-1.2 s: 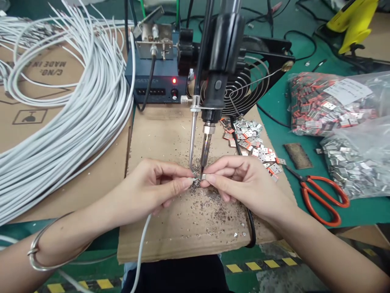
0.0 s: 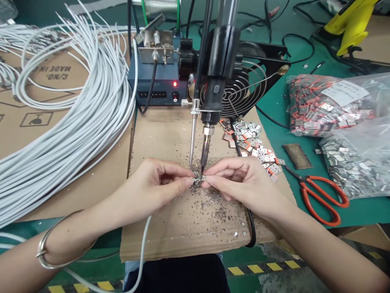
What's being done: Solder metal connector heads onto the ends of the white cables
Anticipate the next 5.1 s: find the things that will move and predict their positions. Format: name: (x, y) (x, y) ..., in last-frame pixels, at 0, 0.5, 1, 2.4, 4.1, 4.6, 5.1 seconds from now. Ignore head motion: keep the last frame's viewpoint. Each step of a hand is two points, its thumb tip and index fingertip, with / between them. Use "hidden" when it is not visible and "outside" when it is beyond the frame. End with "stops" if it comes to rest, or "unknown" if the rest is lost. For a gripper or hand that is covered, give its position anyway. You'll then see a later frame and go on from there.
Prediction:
white cable: hidden hidden hidden hidden hidden (16, 134) outside
right hand: (199, 189)/(203, 181) (201, 195)/(205, 181) (204, 194)/(205, 183) (203, 192)/(203, 184) outside/(241, 270) unknown

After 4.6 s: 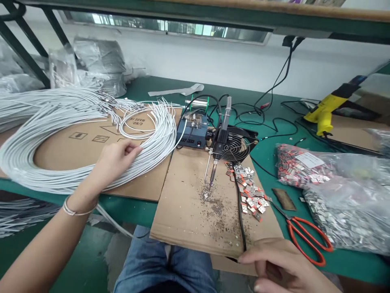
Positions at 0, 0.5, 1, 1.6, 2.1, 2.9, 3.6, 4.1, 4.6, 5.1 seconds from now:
white cable: (141, 146) (218, 241) (191, 287) (213, 262) (212, 250) (209, 253) (207, 253) (208, 247) (211, 242) (211, 243)

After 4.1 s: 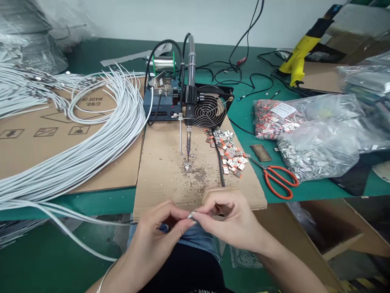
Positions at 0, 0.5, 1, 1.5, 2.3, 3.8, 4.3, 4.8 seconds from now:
white cable: (190, 216) (193, 211) (193, 212) (187, 207) (191, 211) (182, 216) hidden hidden
orange-handled scissors: (274, 175) (274, 175) (274, 175) (272, 175) hidden (276, 186) (274, 173) (274, 173)
left hand: (191, 221)/(191, 227) (196, 218)/(188, 223) (198, 218)/(189, 224) (189, 209)/(191, 206) (188, 214)/(198, 208) (184, 214)/(190, 215) unknown
right hand: (192, 219)/(198, 227) (194, 215)/(193, 207) (192, 212)/(201, 219) (271, 186)/(272, 180) unknown

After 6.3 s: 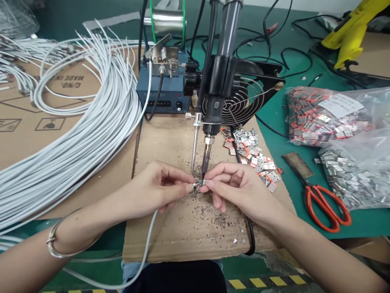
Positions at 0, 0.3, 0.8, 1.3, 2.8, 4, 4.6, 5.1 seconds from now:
right hand: (201, 184)/(205, 184) (202, 185)/(205, 184) (202, 192)/(206, 184) (203, 183)/(205, 185) (202, 196)/(205, 186) stops

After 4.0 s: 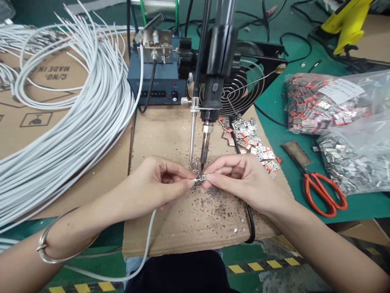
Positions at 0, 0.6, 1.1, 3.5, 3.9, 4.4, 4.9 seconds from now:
white cable: hidden hidden hidden outside outside (206, 292) outside
left hand: (196, 185)/(198, 188) (200, 186)/(200, 192) (199, 186)/(199, 192) outside outside outside outside
right hand: (201, 190)/(204, 180) (201, 190)/(204, 181) (200, 189)/(203, 180) outside outside outside outside

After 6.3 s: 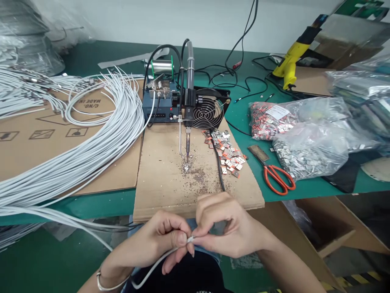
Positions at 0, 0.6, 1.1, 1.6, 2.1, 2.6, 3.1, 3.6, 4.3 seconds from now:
white cable: (160, 260) (188, 213) (172, 226) (141, 211) (149, 195) (153, 191) (154, 188) (155, 187) (154, 192)
metal connector head: hidden hidden hidden (226, 131) (201, 157) (191, 162) stops
left hand: (198, 238)/(192, 259) (186, 217)/(190, 225) (183, 206)/(186, 215) (167, 179)/(165, 183) (184, 165)/(183, 170) (185, 164)/(185, 173) (186, 163)/(184, 173) (186, 164)/(184, 172) (186, 165)/(187, 173)
right hand: (192, 245)/(198, 249) (192, 216)/(191, 213) (193, 201)/(194, 199) (227, 131)/(226, 132) (199, 156)/(203, 156) (186, 162)/(191, 164) (187, 161)/(191, 162) (187, 165)/(192, 163) (187, 170)/(191, 165)

